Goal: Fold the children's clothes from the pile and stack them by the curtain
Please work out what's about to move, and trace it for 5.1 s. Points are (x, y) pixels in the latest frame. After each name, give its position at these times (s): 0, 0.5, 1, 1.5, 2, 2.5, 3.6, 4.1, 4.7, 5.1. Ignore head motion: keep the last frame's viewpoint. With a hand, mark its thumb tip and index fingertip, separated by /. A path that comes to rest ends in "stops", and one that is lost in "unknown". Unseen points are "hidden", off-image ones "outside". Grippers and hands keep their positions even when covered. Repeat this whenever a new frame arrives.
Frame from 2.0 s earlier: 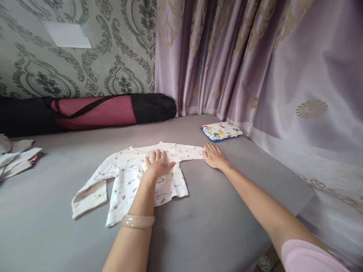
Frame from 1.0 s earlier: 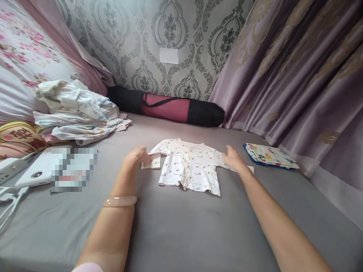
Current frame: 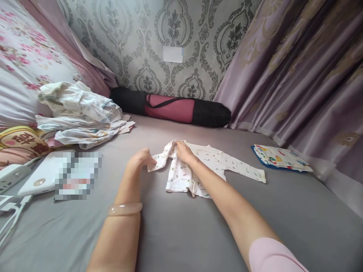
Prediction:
left hand: (154, 162)/(151, 159) (138, 136)/(136, 136) (136, 145)/(134, 141) (166, 151)/(165, 145) (157, 152)/(155, 150) (176, 182)/(163, 188) (172, 180)/(169, 175) (173, 178)/(169, 175) (247, 222)/(238, 195) (255, 243)/(246, 209)
right hand: (178, 147)/(174, 145) (172, 147)/(175, 142) (170, 149)/(173, 142) (171, 148)/(173, 142) (177, 143)/(178, 139) (226, 183)/(231, 193) (231, 193)/(221, 185) (231, 189)/(227, 191) (234, 177)/(226, 168) (236, 176)/(228, 169)

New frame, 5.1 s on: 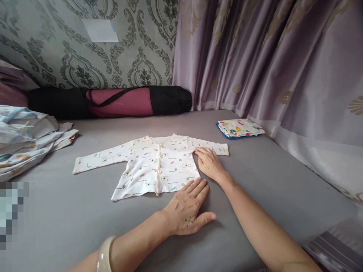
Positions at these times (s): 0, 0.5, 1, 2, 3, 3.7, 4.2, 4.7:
left hand: (214, 218)/(209, 187) (206, 222)/(214, 209) (120, 181)/(116, 190) (115, 190)/(120, 188) (146, 196)/(149, 188) (157, 184)/(159, 186) (153, 186)/(154, 191) (157, 189)/(163, 174)
right hand: (201, 156)/(193, 153) (179, 169)/(179, 156) (152, 159)/(152, 163) (114, 161)/(114, 158) (157, 193)/(154, 188) (165, 174)/(162, 169) (160, 185)/(157, 193) (164, 185)/(164, 168)

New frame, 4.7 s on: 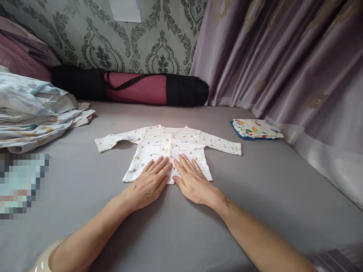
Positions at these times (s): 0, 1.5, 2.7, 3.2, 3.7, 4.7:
left hand: (168, 178)/(174, 164) (174, 183)/(179, 173) (203, 141)/(200, 133) (205, 142)/(202, 132) (198, 137)/(197, 131) (172, 128)/(169, 131)
right hand: (175, 175)/(175, 159) (234, 144)/(233, 142) (239, 129)/(236, 129) (229, 113)/(224, 115) (207, 117)/(205, 118) (196, 134)/(191, 128)

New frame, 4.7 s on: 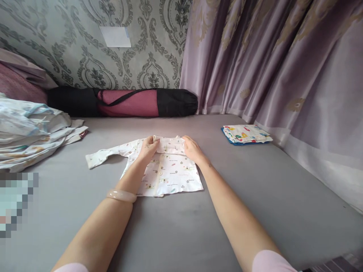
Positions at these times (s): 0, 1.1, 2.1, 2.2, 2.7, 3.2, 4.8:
left hand: (162, 139)/(160, 142) (156, 142)/(156, 137) (163, 149)/(161, 142) (163, 149)/(161, 142) (164, 148)/(162, 142) (166, 150)/(160, 142) (95, 150)/(92, 153)
right hand: (186, 143)/(182, 137) (179, 148)/(181, 141) (172, 150)/(177, 141) (175, 149)/(180, 141) (192, 138)/(189, 136) (192, 140)/(189, 139) (151, 154)/(157, 145)

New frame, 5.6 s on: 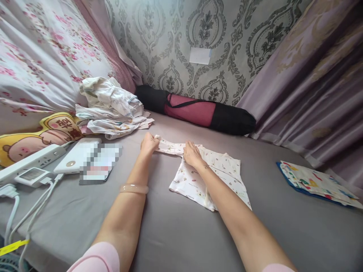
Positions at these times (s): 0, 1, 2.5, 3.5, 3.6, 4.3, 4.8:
right hand: (185, 148)/(185, 144) (180, 149)/(186, 143) (217, 157)/(215, 147) (208, 158)/(207, 148) (201, 161)/(200, 151) (210, 162)/(212, 155) (218, 163)/(225, 158)

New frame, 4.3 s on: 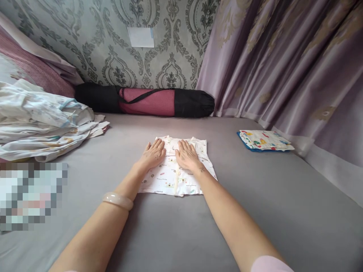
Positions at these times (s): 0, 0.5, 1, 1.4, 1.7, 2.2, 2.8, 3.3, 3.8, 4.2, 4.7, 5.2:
left hand: (165, 150)/(166, 143) (165, 150)/(166, 143) (172, 170)/(171, 155) (167, 189)/(170, 170) (162, 196)/(166, 178) (165, 150)/(166, 144) (165, 150)/(163, 144) (165, 151)/(163, 144) (153, 155)/(148, 155) (151, 178)/(138, 184) (151, 185)/(152, 173) (144, 182)/(150, 180)
right hand: (176, 150)/(180, 142) (185, 148)/(193, 141) (186, 173)/(185, 159) (186, 200)/(181, 180) (195, 227)/(183, 202) (196, 145)/(193, 147) (192, 141)/(193, 139) (193, 143)/(194, 141) (212, 159)/(211, 160) (214, 180)/(215, 177) (223, 197)/(211, 187) (217, 187)/(214, 187)

